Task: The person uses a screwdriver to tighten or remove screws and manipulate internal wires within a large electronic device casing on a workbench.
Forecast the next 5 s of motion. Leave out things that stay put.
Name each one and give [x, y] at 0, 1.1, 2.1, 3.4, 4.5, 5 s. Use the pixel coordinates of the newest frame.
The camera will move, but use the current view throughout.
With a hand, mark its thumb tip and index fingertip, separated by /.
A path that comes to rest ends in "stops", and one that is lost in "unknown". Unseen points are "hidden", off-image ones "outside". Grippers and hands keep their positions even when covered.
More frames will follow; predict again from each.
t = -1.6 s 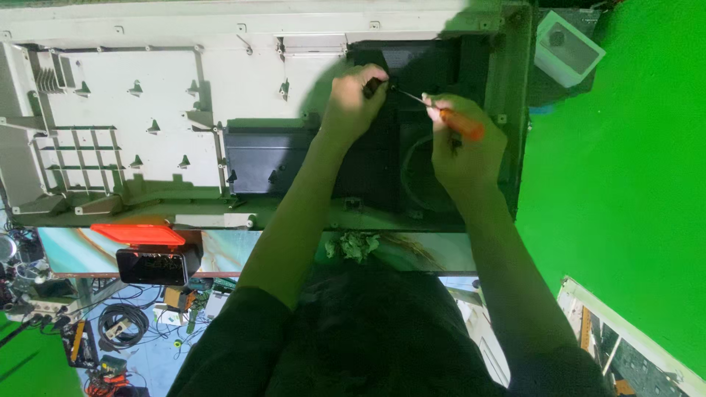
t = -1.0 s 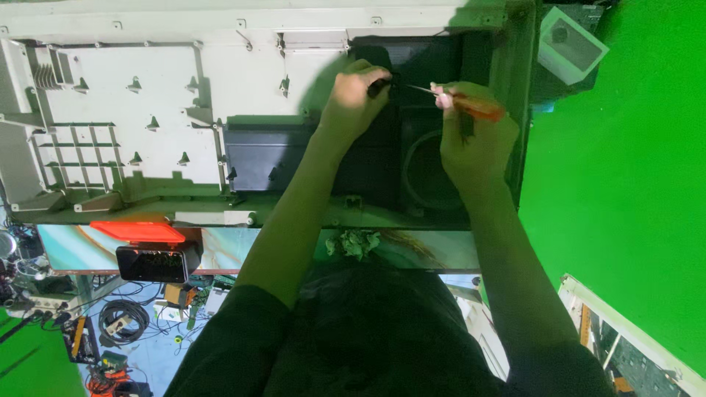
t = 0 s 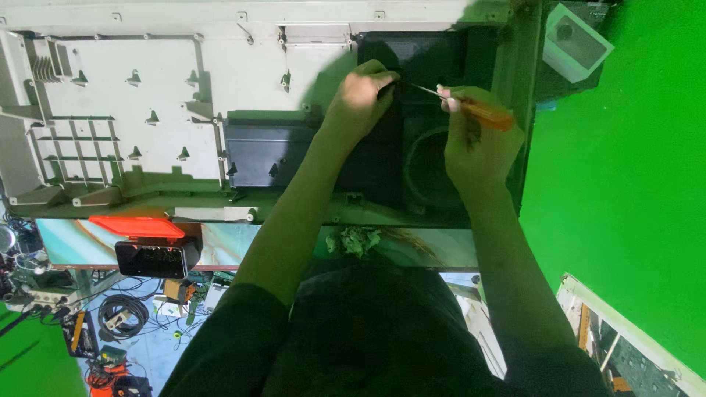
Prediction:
orange-handled screwdriver: [463, 105] [453, 105] [452, 108] [433, 54] [428, 56] [424, 57]
left hand: [392, 91]/[396, 74] [391, 90]/[394, 76] [391, 87]/[393, 77] [409, 75]/[413, 65] [407, 74]/[417, 63] [420, 73]/[424, 62]
right hand: [450, 99]/[451, 92] [445, 103]/[447, 94] [442, 103]/[446, 97] [424, 77]/[430, 27] [433, 65]/[427, 28] [422, 66]/[423, 37]

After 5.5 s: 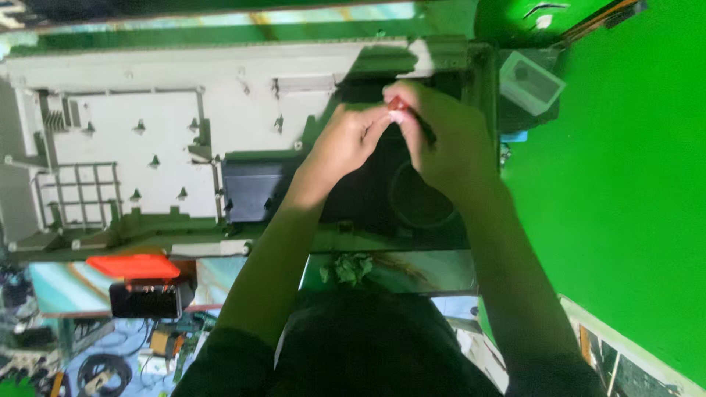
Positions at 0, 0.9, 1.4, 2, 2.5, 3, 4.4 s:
left hand: [388, 120]/[395, 113] [396, 121]/[402, 107] [395, 120]/[400, 109] [396, 121]/[401, 105] [398, 122]/[409, 112] [396, 118]/[403, 109] [403, 117]/[406, 106]
right hand: [398, 111]/[393, 86] [408, 114]/[397, 89] [392, 116]/[393, 93] [389, 120]/[394, 102] [390, 115]/[390, 100] [396, 120]/[392, 97] [399, 117]/[398, 107]

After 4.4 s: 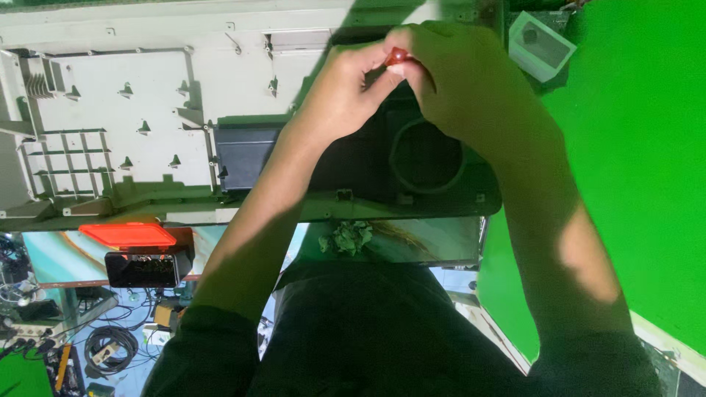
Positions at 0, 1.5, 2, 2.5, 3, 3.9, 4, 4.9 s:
orange-handled screwdriver: [396, 56] [450, 131] [442, 156] [346, 226] [181, 343] [121, 326] [65, 322] [55, 245]
left hand: [408, 71]/[411, 60] [381, 136]/[390, 120] [358, 192]/[358, 186] [252, 252]/[252, 244] [113, 366]/[101, 361] [81, 338]/[93, 315] [67, 332]/[81, 310] [51, 259]/[71, 258]
right hand: [405, 67]/[403, 55] [402, 129]/[406, 126] [449, 142]/[469, 110] [373, 210]/[379, 205] [224, 332]/[214, 317] [164, 326]/[160, 316] [153, 329]/[147, 315] [83, 280]/[90, 267]

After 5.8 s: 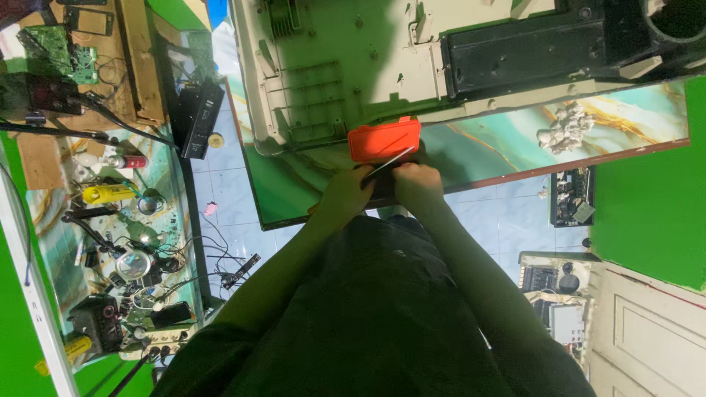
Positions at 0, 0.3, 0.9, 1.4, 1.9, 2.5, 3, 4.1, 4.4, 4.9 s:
orange-handled screwdriver: [373, 173] [375, 173] [377, 168] [371, 163] [371, 164] [379, 169] [396, 161] [401, 164] stops
left hand: [374, 184]/[373, 173] [372, 186]/[372, 172] [375, 178]/[375, 174] [380, 178]/[382, 173] [388, 181]/[391, 179] [392, 190]/[387, 185] [387, 197]/[391, 181] [391, 199]/[397, 197] [387, 195]/[391, 192] [383, 188]/[390, 188]
right hand: [398, 179]/[399, 180] [398, 180]/[400, 185] [392, 188]/[385, 173] [394, 181]/[390, 171] [395, 181]/[393, 173] [383, 175]/[380, 174] [397, 160]/[391, 160] [407, 153]/[400, 152] [411, 152]/[403, 151] [411, 153]/[416, 143]

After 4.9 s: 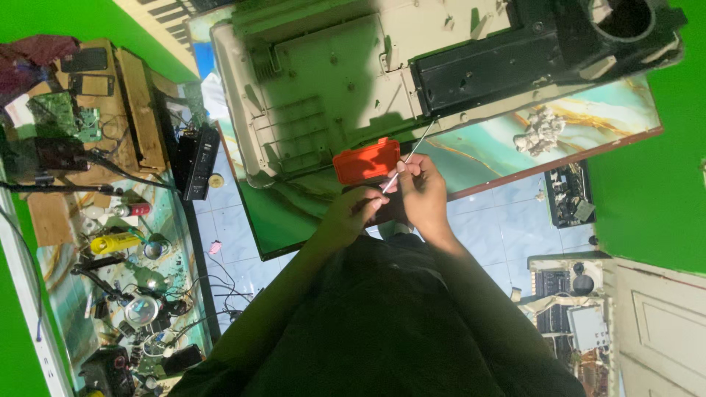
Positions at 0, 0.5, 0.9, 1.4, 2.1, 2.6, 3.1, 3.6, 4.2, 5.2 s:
orange-handled screwdriver: [395, 176] [395, 179] [512, 206] outside outside outside outside outside outside outside
left hand: [378, 202]/[384, 201] [372, 186]/[380, 184] [422, 192]/[424, 182] [595, 225]/[596, 210] [646, 166]/[648, 153] [640, 119]/[641, 105] [696, 77]/[690, 68] outside outside outside
right hand: [400, 165]/[403, 155] [404, 180]/[403, 164] [480, 184]/[473, 181] [635, 207]/[617, 213] outside outside outside outside outside outside

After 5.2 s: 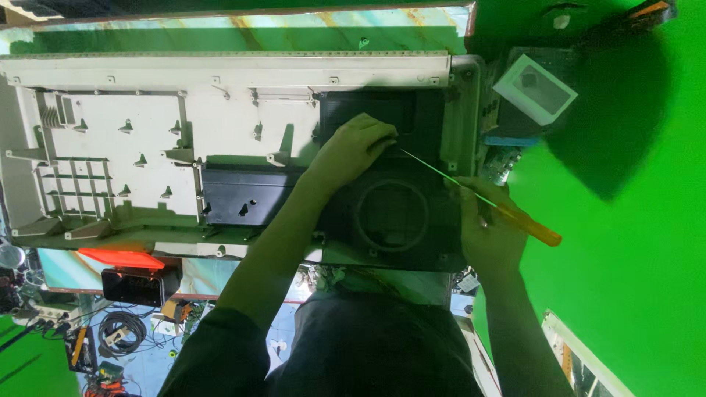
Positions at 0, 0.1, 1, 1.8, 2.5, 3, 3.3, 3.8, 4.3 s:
orange-handled screwdriver: [485, 200] [472, 195] [456, 189] [447, 173] [427, 187] [435, 183] [436, 177] [433, 149] [428, 143]
left hand: [391, 142]/[392, 131] [391, 143]/[393, 131] [393, 143]/[398, 131] [380, 133]/[374, 126] [389, 135]/[373, 127] [390, 134]/[373, 125] [389, 134]/[372, 127] [378, 124]/[377, 117] [387, 125]/[398, 109]
right hand: [462, 192]/[458, 183] [456, 189]/[452, 179] [437, 177]/[437, 170] [429, 163]/[429, 159] [416, 180]/[416, 169] [424, 181]/[426, 174] [422, 169]/[421, 163] [412, 147]/[417, 141] [409, 144]/[413, 139]

